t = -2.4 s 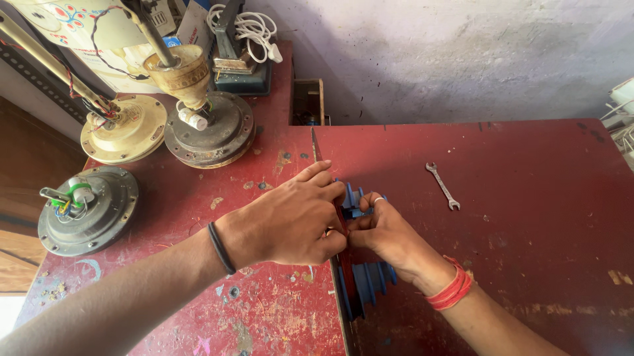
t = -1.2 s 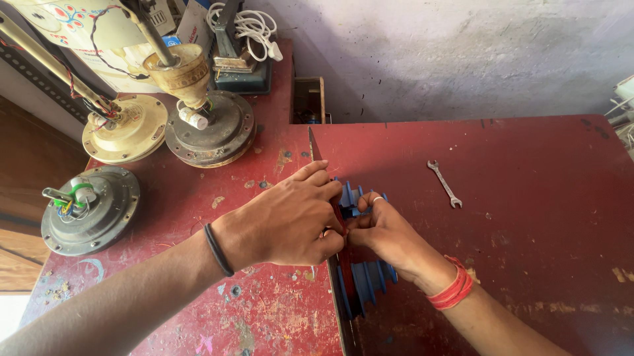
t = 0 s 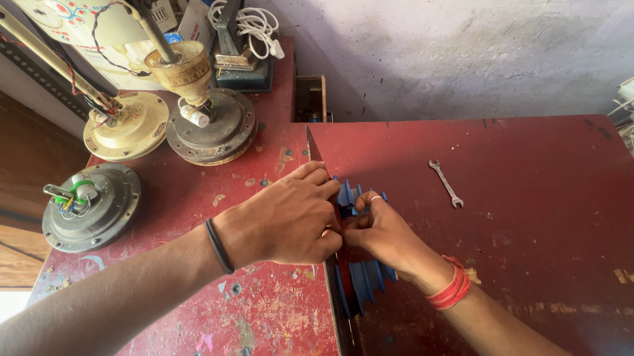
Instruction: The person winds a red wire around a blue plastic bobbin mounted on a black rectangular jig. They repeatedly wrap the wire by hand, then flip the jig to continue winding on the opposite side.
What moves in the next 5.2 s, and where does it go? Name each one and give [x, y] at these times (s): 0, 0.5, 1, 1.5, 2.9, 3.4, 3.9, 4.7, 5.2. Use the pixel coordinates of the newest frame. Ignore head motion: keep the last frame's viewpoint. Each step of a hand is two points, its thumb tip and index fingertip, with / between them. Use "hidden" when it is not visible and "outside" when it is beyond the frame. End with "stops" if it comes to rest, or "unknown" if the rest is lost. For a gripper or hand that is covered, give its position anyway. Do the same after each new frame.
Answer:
black jig with blue stepped bobbin: [346, 250] [345, 250] [344, 251] [346, 251] [344, 254] [334, 242] [332, 228] [334, 233] [342, 240]
red wire: [344, 252] [343, 252] [344, 253] [345, 253] [344, 251] [338, 239] [353, 240] [349, 249] [357, 258]
left hand: [332, 234]/[306, 235] [330, 233]/[306, 236] [333, 233]/[315, 237] [335, 237]/[324, 238] [327, 235]/[332, 230] [316, 222]/[314, 185] [304, 181]/[319, 164] [337, 204]/[340, 202] [345, 210]/[348, 208]
right hand: [348, 234]/[355, 210] [348, 232]/[354, 209] [346, 232]/[357, 210] [351, 234]/[353, 220] [352, 240]/[354, 212] [368, 221]/[364, 216] [401, 207]/[403, 220] [398, 212]/[395, 222] [398, 226]/[401, 233]

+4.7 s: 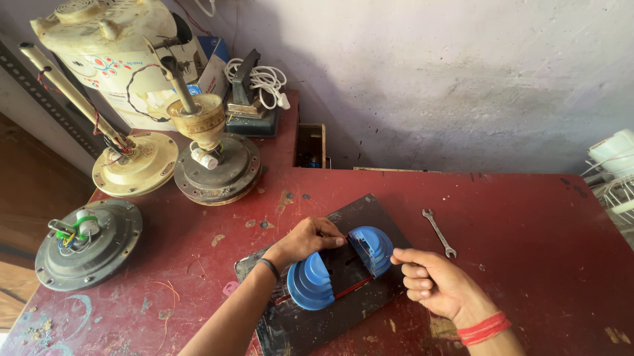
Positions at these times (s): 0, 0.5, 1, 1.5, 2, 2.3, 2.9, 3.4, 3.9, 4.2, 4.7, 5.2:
black jig with blue stepped bobbin: [339, 270] [347, 277] [348, 278] [350, 280] [355, 288] [357, 288] [361, 277] [362, 256] [366, 256] stops
red wire: [354, 287] [361, 296] [360, 295] [360, 301] [360, 313] [360, 311] [361, 299] [366, 274] [369, 276] [367, 277] [374, 284] [372, 283]
left hand: [342, 242]/[345, 239] [350, 248]/[352, 245] [351, 245]/[352, 245] [351, 240]/[349, 245] [355, 243]/[354, 248] [351, 241]/[351, 245] [335, 310]/[317, 240] [340, 286]/[321, 224] [344, 287]/[325, 222] [341, 283]/[324, 222] [327, 293]/[320, 227] [331, 273]/[319, 227]
right hand: [402, 252]/[398, 262] [401, 265]/[404, 273] [370, 253]/[370, 260] [449, 266]/[445, 250] [395, 238]/[390, 243] [403, 239]/[404, 242] [414, 240]/[417, 238] [434, 267]/[426, 262] [392, 295]/[397, 289] [336, 305]/[340, 309] [329, 290]/[334, 305] [325, 301]/[330, 312]

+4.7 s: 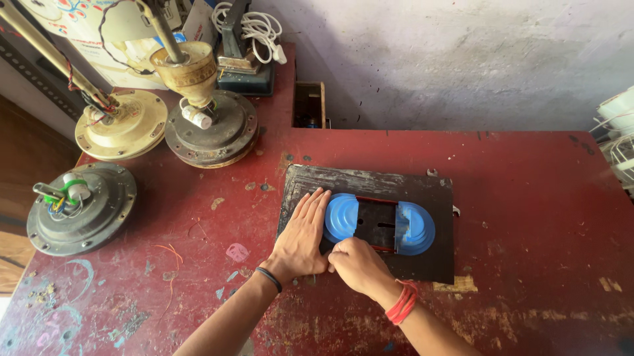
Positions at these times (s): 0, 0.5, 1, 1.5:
red wire: [379, 249] [378, 248] [370, 240] [375, 245]
left hand: [332, 259]/[324, 193] [336, 239]/[323, 193] [331, 249]/[329, 195] [317, 231]/[329, 198]
right hand: [334, 256]/[339, 270] [330, 267]/[336, 277] [394, 238]/[389, 255] [353, 194]/[353, 194]

